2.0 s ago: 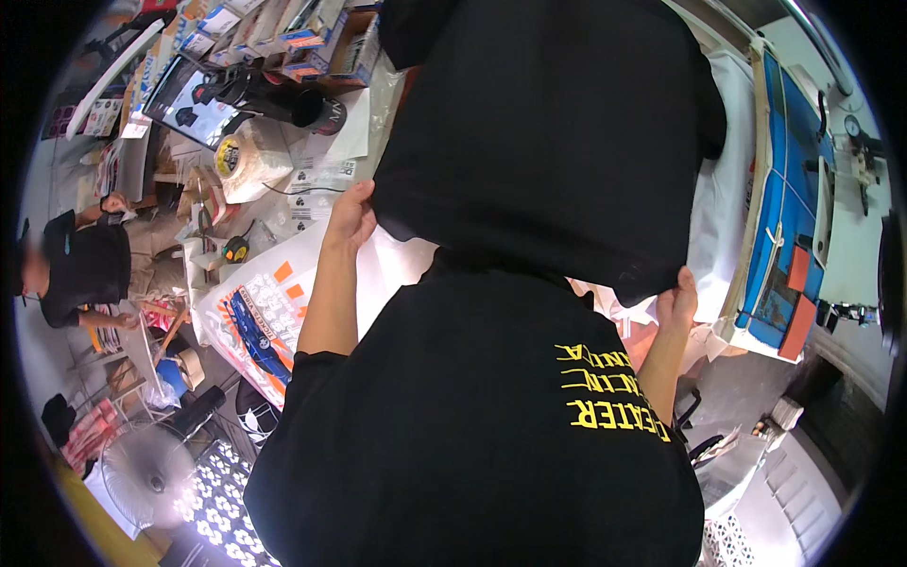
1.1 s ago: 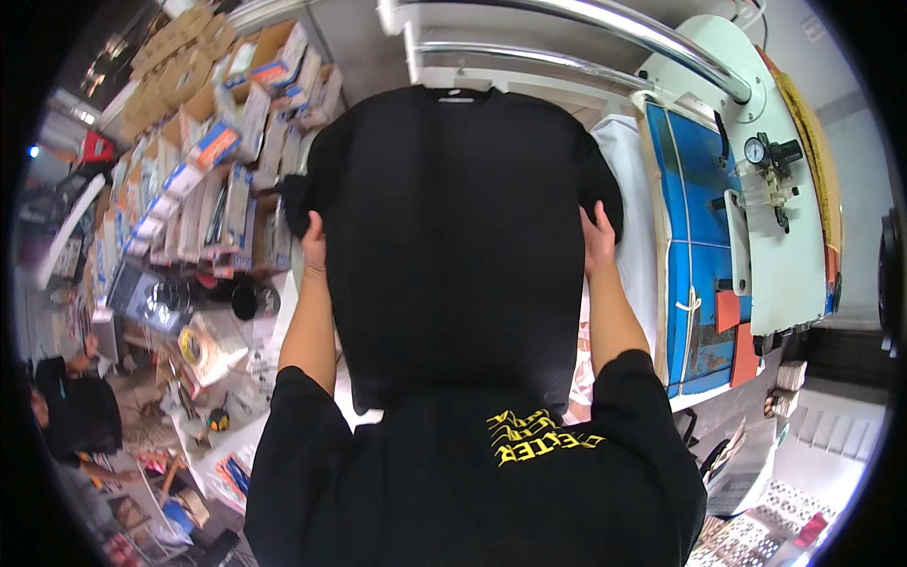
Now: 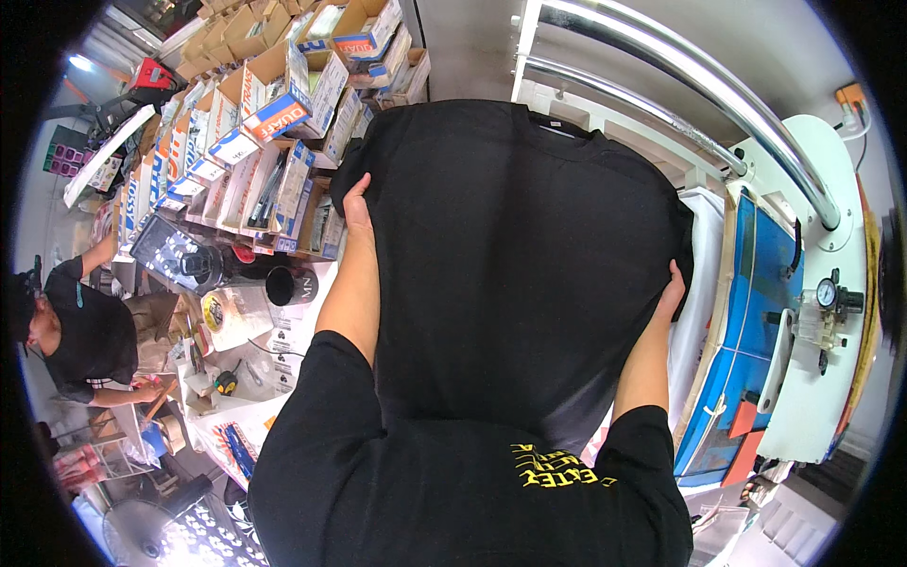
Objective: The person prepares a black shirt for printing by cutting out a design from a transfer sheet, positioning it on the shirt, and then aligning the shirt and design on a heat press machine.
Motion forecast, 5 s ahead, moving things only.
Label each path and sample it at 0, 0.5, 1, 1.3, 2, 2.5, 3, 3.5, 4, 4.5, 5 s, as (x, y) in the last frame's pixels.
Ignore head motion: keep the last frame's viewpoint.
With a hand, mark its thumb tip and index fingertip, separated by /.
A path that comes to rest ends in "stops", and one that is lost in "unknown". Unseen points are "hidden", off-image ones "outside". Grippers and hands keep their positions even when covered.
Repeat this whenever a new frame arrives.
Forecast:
black t-shirt: (513, 266) (512, 267) (515, 273) (522, 274) (517, 299) (520, 283) (518, 291) stops
transfer sheet with blue car design: (247, 442) (247, 442) (247, 442) (247, 442) (247, 442) (247, 442) (277, 459) (252, 439) (219, 554) (494, 378) (514, 377)
left hand: (367, 173)/(384, 170) (382, 171)/(402, 175) (386, 187)/(403, 194) (394, 271)/(412, 276) (354, 338)/(365, 340) (401, 339)/(404, 336) (274, 400)/(266, 386) (184, 387)/(181, 384) (261, 413)/(252, 403) (534, 413)/(541, 364) (510, 418)/(526, 411)
right hand: (673, 258)/(656, 254) (664, 260)/(659, 269) (645, 274)/(622, 278) (633, 352)/(612, 348) (617, 403)/(606, 399) (614, 390)/(614, 382) (816, 358)/(820, 346) (864, 355)/(868, 343) (860, 382)/(866, 366) (853, 402)/(866, 384) (761, 518)/(780, 503)

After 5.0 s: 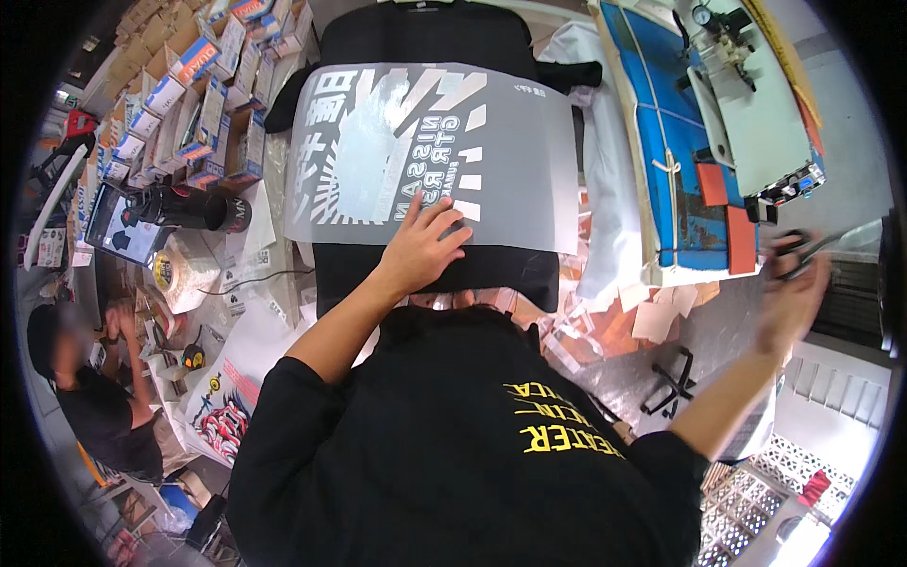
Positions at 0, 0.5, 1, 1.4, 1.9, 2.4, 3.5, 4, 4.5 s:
transfer sheet with blue car design: (418, 156) (422, 147) (421, 150) (422, 162) (409, 180) (399, 192) (376, 202) (274, 251) (257, 408)
black-handled scissors: (811, 249) (488, 272) (485, 274) (490, 244) (487, 226) (487, 216) (491, 171) (555, 174) (396, 172)
translucent gray film piece: hidden hidden hidden hidden hidden hidden (546, 190) (513, 192) (442, 192)
left hand: (456, 250)/(468, 234) (456, 227)/(465, 220) (459, 229)/(469, 222) (464, 237)/(478, 226) (458, 252)/(470, 242) (449, 277)/(460, 270) (447, 301)/(454, 295) (252, 354)/(247, 345) (284, 490)/(278, 500)
right hand: (793, 250)/(802, 228) (481, 295)/(478, 278) (476, 289)/(477, 275) (481, 252)/(479, 259) (485, 234)/(478, 237) (482, 216)/(472, 230) (484, 172)/(478, 183) (563, 152)/(551, 141) (415, 197)/(409, 155)

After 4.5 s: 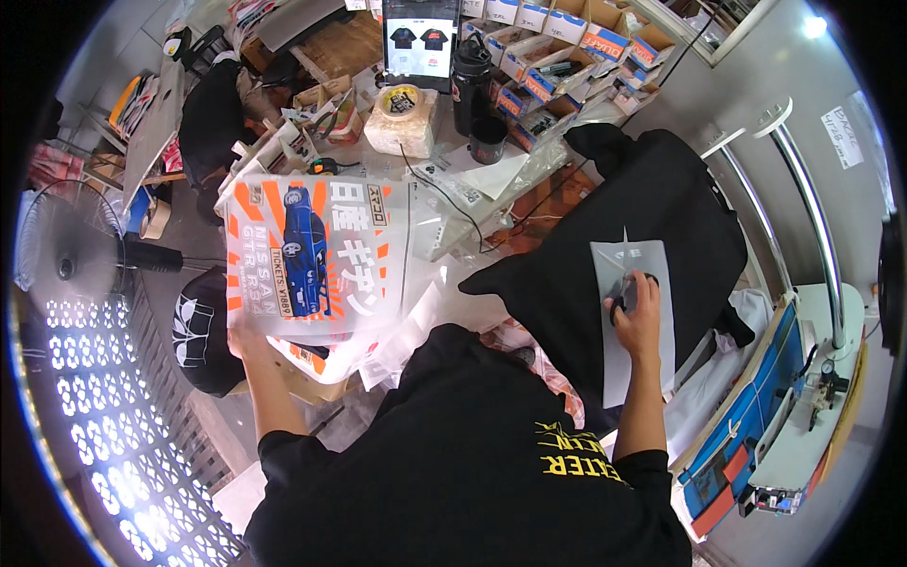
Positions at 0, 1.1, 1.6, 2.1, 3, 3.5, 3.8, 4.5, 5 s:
transfer sheet with blue car design: (317, 255) (364, 233) stops
black-handled scissors: (626, 276) (547, 376) (554, 334) (551, 337) (561, 328) (563, 322) (563, 320) (579, 337) (624, 372)
small white text transfer strip: hidden hidden hidden hidden (584, 278) (580, 279) (579, 279) (569, 269) (650, 327)
left hand: (250, 320)/(234, 318) (573, 299)/(580, 296) (566, 297)/(570, 296) (567, 299)/(571, 298) (576, 286)/(589, 263) (569, 289)/(583, 268) (565, 291)/(579, 269) (570, 258)/(571, 256) (664, 323)/(685, 301)
right hand: (618, 302)/(644, 278) (535, 387)/(542, 375) (540, 340)/(542, 335) (538, 340)/(541, 337) (548, 336)/(551, 328) (552, 326)/(554, 319) (554, 321)/(554, 316) (562, 344)/(571, 333) (589, 396)/(611, 371)

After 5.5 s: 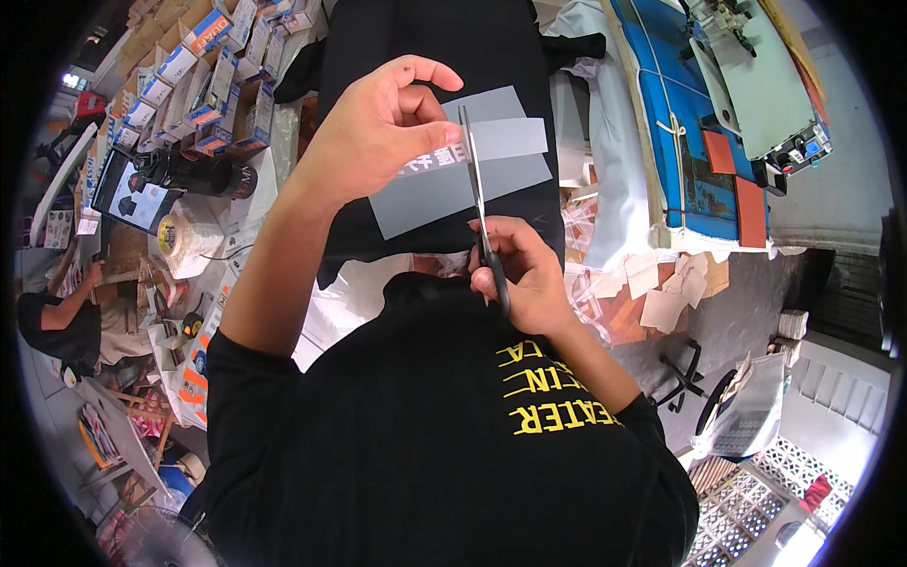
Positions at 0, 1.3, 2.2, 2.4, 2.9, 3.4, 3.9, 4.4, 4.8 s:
black-handled scissors: (482, 220) (522, 163) (495, 198) (494, 196) (491, 200) (500, 185) (496, 202) stops
small white text transfer strip: (442, 156) (480, 219) (486, 86) (484, 83) (482, 86) (493, 109) (453, 100) (455, 120) (458, 117)
left hand: (457, 134)/(456, 91) (461, 204)/(461, 197) (467, 89)/(471, 94) (465, 89)/(471, 96) (466, 91)/(470, 98) (478, 118)/(486, 118) (445, 87)/(450, 87) (450, 110)/(455, 109) (452, 108)/(456, 109)
right hand: (468, 276)/(475, 227) (518, 214)/(527, 164) (464, 253)/(480, 204) (463, 254)/(479, 205) (457, 253)/(476, 209) (464, 233)/(482, 196) (465, 260)/(478, 218) (462, 267)/(478, 221) (466, 258)/(481, 217)

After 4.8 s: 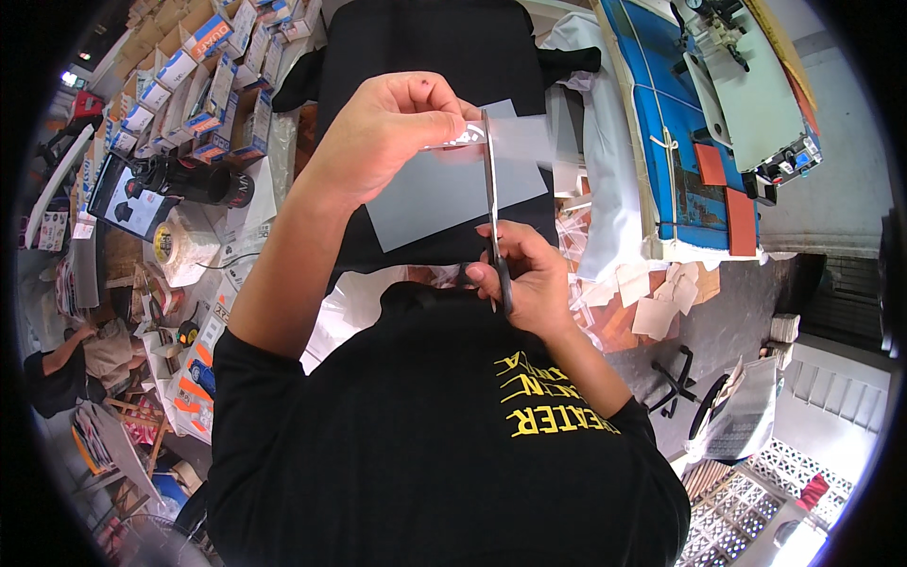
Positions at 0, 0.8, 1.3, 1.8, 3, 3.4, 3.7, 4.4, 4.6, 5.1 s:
transfer sheet with blue car design: (203, 366) (203, 366) (203, 366) (203, 366) (219, 368) (194, 323) stops
black-handled scissors: (493, 220) (828, 136) hidden hidden hidden hidden hidden hidden hidden hidden
translucent gray film piece: (451, 179) (533, 245) (509, 266) hidden hidden hidden hidden hidden hidden hidden
small white text transfer strip: (462, 136) (430, 194) (417, 218) (402, 222) (449, 189) (419, 197) (435, 178) (478, 76) (477, 52) (469, 44)
left hand: (456, 127)/(460, 128) (544, 270)/(547, 259) (419, 233)/(415, 232) (397, 242)/(390, 229) (154, 346)/(151, 352) (252, 231)/(249, 227) (417, 172)/(420, 175) (432, 111)/(430, 96) (432, 106)/(429, 93) (457, 22)/(468, 15)
right hand: (466, 272)/(480, 231) (826, 143)/(831, 121) (816, 111)/(822, 109) (425, 209)/(427, 220) (457, 178)/(451, 179) (436, 183)/(430, 179) (456, 159)/(448, 160) (495, 80)/(492, 87) (492, 51)/(491, 59) (489, 45)/(485, 51)

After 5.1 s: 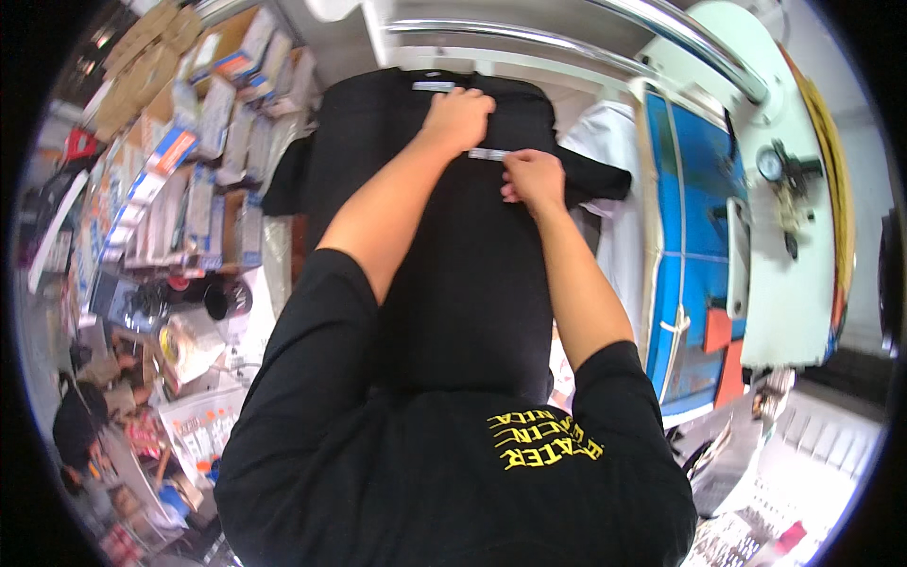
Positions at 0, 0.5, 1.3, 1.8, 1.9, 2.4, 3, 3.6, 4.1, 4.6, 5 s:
small white text transfer strip: (489, 155) (520, 151) (508, 154) (503, 166) (504, 167) (504, 169) stops
left hand: (479, 121)/(492, 110) (515, 171)/(502, 142) (492, 178)/(494, 152) (489, 194)/(488, 164) (488, 194)/(488, 165) (487, 195)/(488, 168) (484, 193)/(487, 167) (484, 194)/(486, 172) (468, 169)/(482, 155) (430, 323)/(431, 291) (424, 354)/(421, 327)
right hand: (513, 161)/(507, 164) (531, 143)/(533, 151) (527, 159)/(531, 160) (500, 203)/(523, 173) (499, 203)/(523, 173) (556, 181)/(551, 181) (499, 207)/(524, 175) (500, 208)/(524, 177) (525, 180)/(534, 173) (763, 378)/(760, 374) (758, 352)/(751, 349)

